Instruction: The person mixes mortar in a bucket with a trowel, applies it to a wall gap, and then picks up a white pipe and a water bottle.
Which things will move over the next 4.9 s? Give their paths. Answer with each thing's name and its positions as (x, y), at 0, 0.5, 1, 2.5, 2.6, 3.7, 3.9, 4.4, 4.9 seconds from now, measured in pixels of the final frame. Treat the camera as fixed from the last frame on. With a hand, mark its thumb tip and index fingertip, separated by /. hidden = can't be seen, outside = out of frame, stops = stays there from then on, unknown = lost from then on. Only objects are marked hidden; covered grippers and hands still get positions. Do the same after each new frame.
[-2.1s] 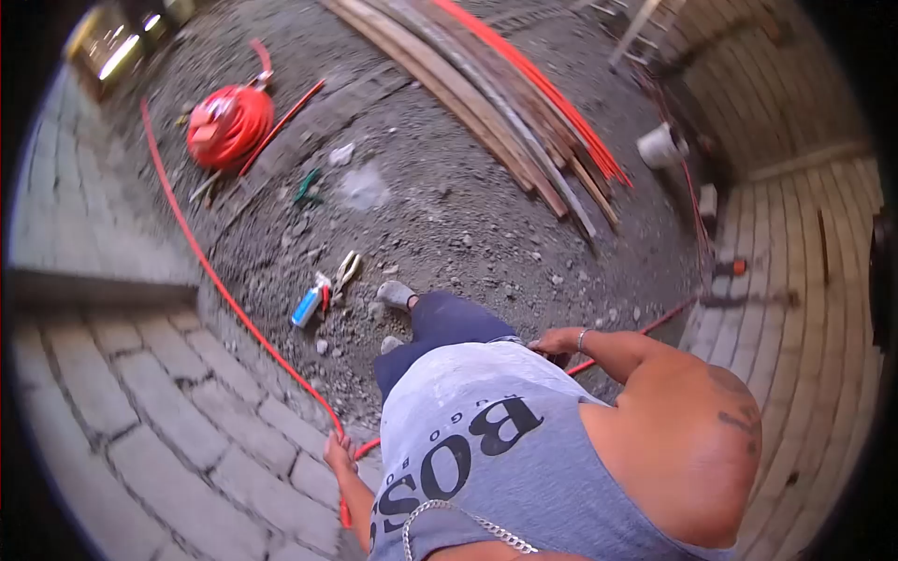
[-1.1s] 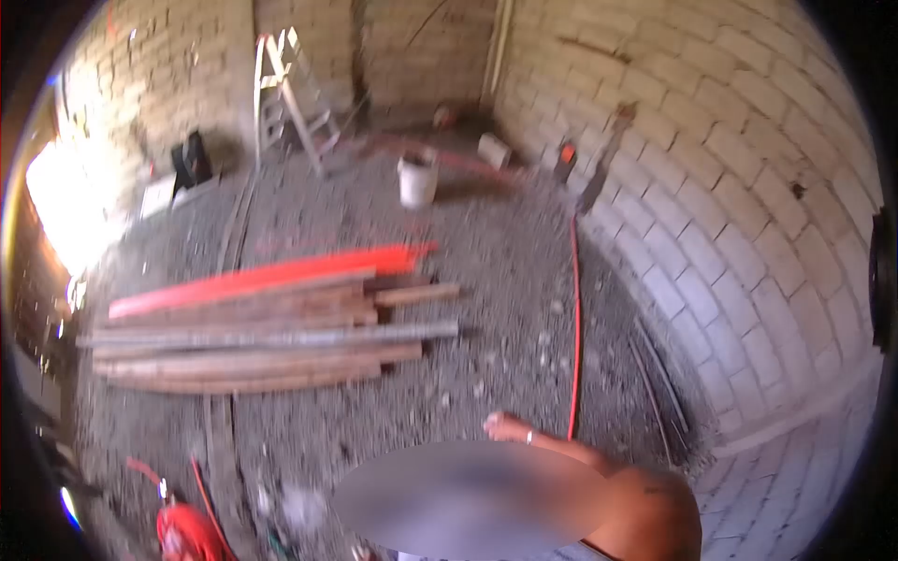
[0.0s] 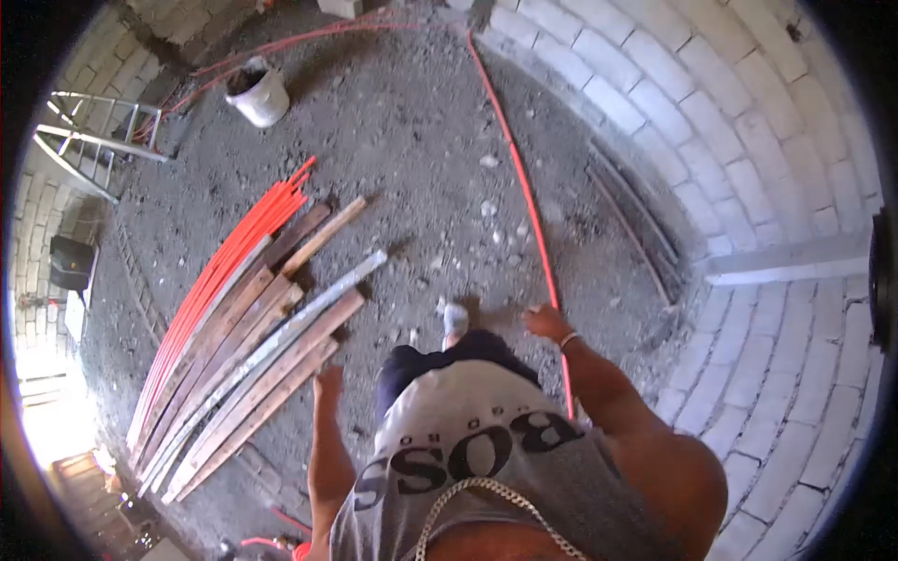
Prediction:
white mortar bucket: (258, 94) (258, 94) (258, 94) (261, 93) (264, 95) (259, 97) (255, 92) (256, 95) (305, 91)
left hand: (344, 380)/(340, 375) (341, 270)/(342, 275) (256, 105)/(262, 111) (307, 46)/(314, 50) (325, 28)/(333, 31) (333, 12)/(340, 14) (332, 12)/(338, 14) outside (438, 2)/(439, 4)
right hand: (525, 324)/(528, 320) (439, 150)/(444, 155) (458, 89)/(464, 89) (251, 47)/(255, 44) (251, 52)/(256, 49) (241, 52)/(247, 50) (237, 51)/(243, 47) (246, 58)/(249, 55) (290, 36)/(292, 31)

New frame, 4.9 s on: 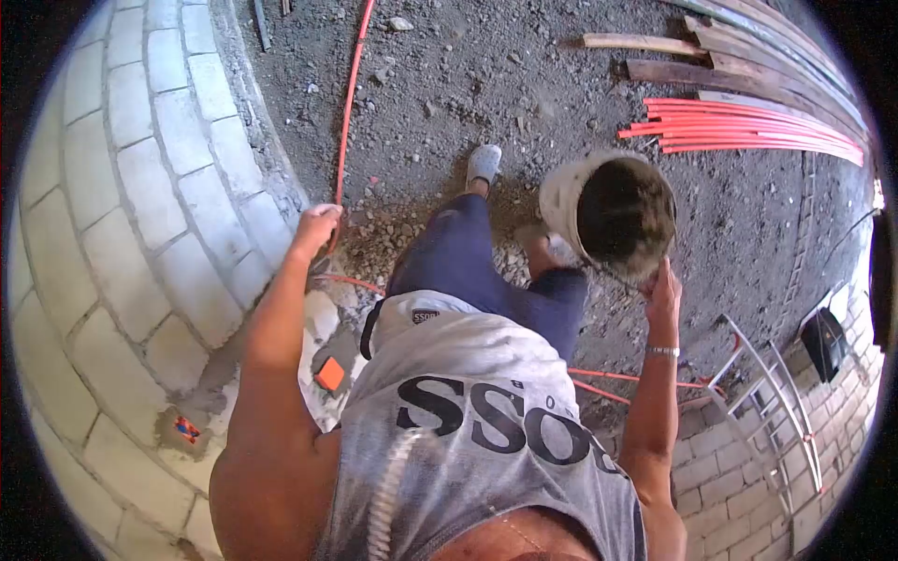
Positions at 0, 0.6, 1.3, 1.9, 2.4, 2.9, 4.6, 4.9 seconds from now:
white mortar bucket: (612, 213) (473, 71) (494, 88) (494, 88) (497, 90) (491, 82) hidden hidden
left hand: (338, 211)/(340, 214) (317, 81)/(308, 85) (367, 40)/(359, 43) (367, 40)/(360, 43) (368, 44)/(362, 44) (338, 68)/(329, 76) unknown
right hand: (667, 258)/(655, 273) (510, 113)/(518, 128) (498, 133)/(487, 150) (499, 127)/(489, 145) (500, 135)/(494, 152) (534, 144)/(524, 157) unknown

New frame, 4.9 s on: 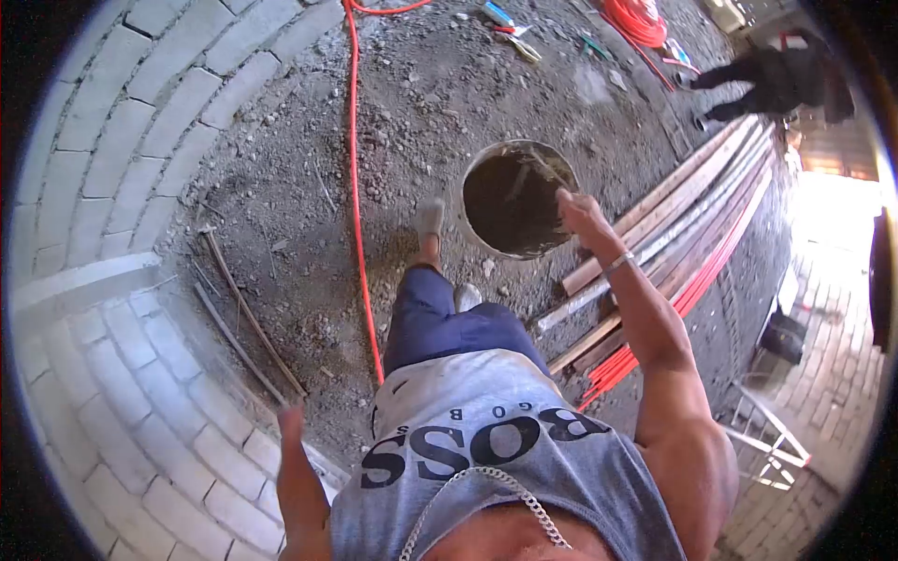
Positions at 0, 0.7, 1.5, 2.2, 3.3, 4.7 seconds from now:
white mortar bucket: (519, 199) (525, 65) (516, 85) (514, 101) (518, 110) (526, 93)
left hand: (302, 404)/(294, 406) (314, 125)/(310, 135) outside outside (511, 66)/(500, 59) (518, 67)/(503, 65)
right hand: (559, 189)/(561, 212) (519, 87)/(526, 101) (515, 101)/(510, 109) (526, 95)/(519, 96) (538, 86)/(544, 93) (551, 88)/(552, 91)

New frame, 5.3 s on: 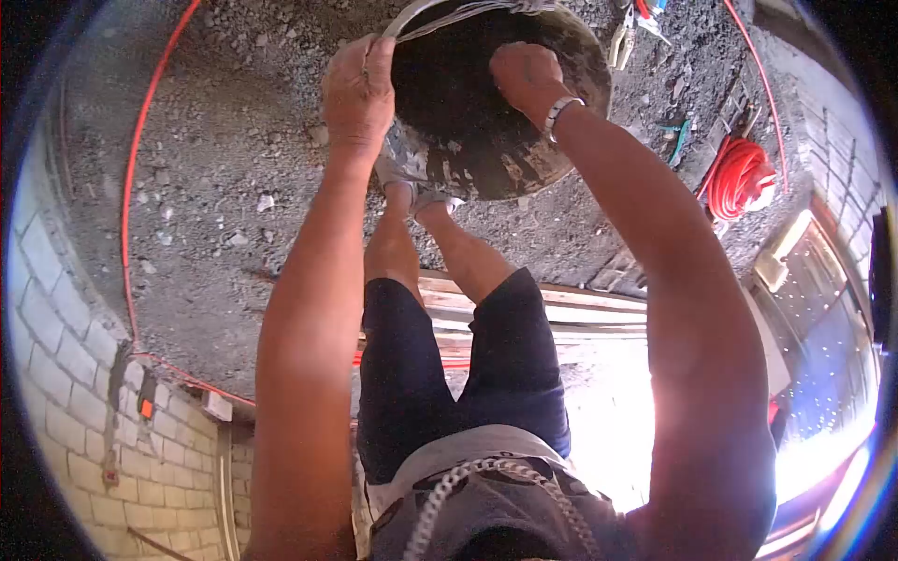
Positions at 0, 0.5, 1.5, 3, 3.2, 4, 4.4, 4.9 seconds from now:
left hand: (390, 54)/(380, 45) (387, 47)/(367, 44) (379, 64)/(386, 45) (402, 343)/(381, 329) (665, 87)/(605, 109) (556, 347)/(550, 341) (593, 316)/(588, 310) (608, 300)/(601, 294)
right hand: (507, 70)/(509, 70) (498, 99)/(500, 95) (472, 105)/(480, 96) unknown

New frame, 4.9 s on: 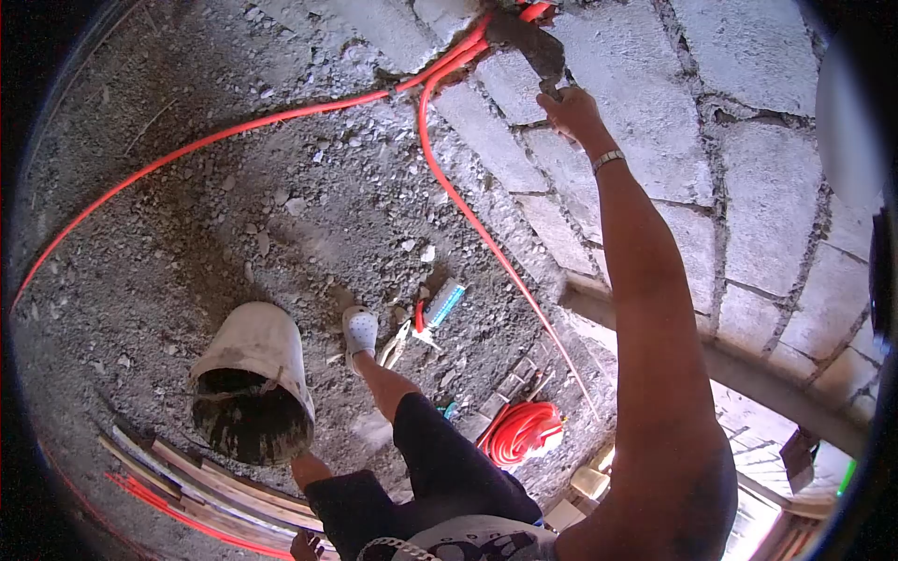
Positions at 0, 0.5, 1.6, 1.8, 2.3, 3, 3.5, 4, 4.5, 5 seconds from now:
pointed metal trowel: (540, 56) (405, 279) hidden hidden hidden (242, 411) (281, 449) (516, 97) (517, 155) (562, 46)
left hand: (300, 534)/(303, 530) (285, 522)/(282, 514) unknown
right hand: (539, 99)/(554, 117) (441, 352)/(447, 344) (266, 382)/(263, 373) (274, 383)/(270, 374) (271, 384)/(274, 377) (259, 438)/(275, 426) (329, 487)/(347, 465) (571, 133)/(576, 151) (528, 217)/(524, 233) (555, 87)/(562, 100)

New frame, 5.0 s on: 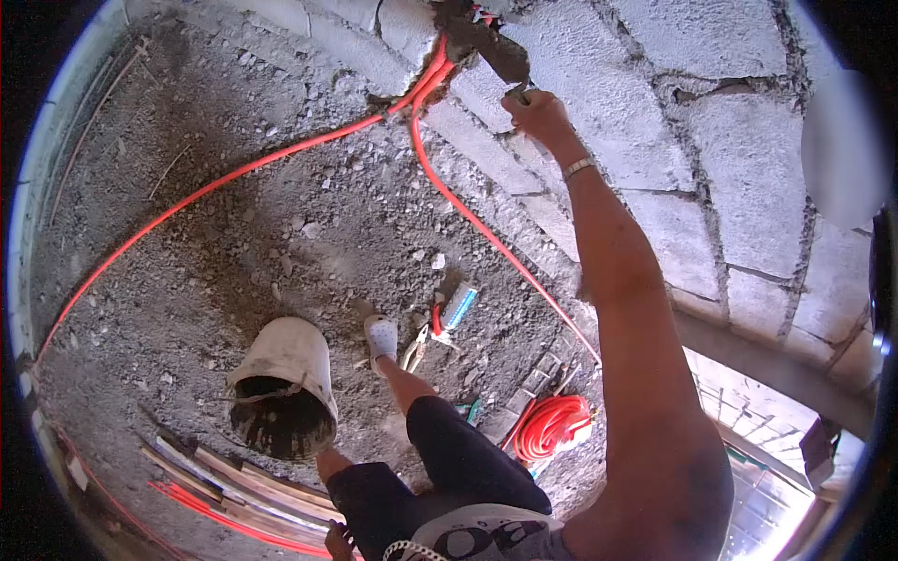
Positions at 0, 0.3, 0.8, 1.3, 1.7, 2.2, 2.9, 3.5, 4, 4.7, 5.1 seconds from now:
pointed metal trowel: (505, 59) (538, 67) (516, 75) (405, 312) (285, 430) hidden hidden (291, 423) (309, 408) (311, 419) (322, 393)
left hand: (329, 524)/(340, 524) (330, 520)/(342, 523) (334, 517)/(349, 521) (341, 491)/(335, 489) (325, 500)/(308, 505) (312, 510)/(298, 509) (316, 506)/(298, 504) (316, 506)/(298, 505) (311, 506)/(296, 504) (304, 507)/(289, 505) (300, 506)/(287, 503)
right hand: (504, 102)/(516, 111) (544, 110)/(552, 126) (524, 114)/(538, 132) (435, 361)/(450, 347) (310, 440)/(313, 434) (297, 395)/(300, 391) (297, 396)/(299, 392) (286, 414)/(290, 422) (306, 404)/(300, 399) (298, 410)/(305, 413) (306, 390)/(312, 380)

